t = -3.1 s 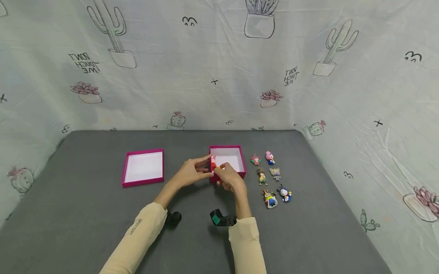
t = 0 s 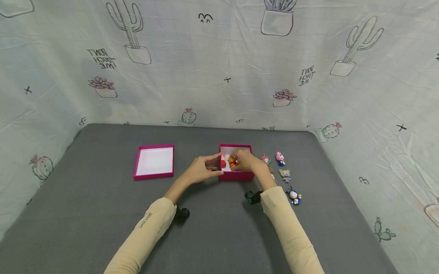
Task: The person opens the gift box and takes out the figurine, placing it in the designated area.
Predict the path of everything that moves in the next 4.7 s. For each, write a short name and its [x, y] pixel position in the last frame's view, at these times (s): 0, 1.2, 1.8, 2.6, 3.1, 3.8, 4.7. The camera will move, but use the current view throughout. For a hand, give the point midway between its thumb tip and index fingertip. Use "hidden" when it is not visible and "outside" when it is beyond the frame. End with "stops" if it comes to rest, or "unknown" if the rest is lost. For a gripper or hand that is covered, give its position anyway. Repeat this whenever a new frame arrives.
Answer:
yellow Winnie the Pooh figurine: [233, 162] [241, 158] [249, 171] [270, 179] [288, 173] [304, 167] [295, 161]
right hand: [229, 164] [236, 160] [244, 173] [265, 181] [284, 175] [301, 169] [293, 162]

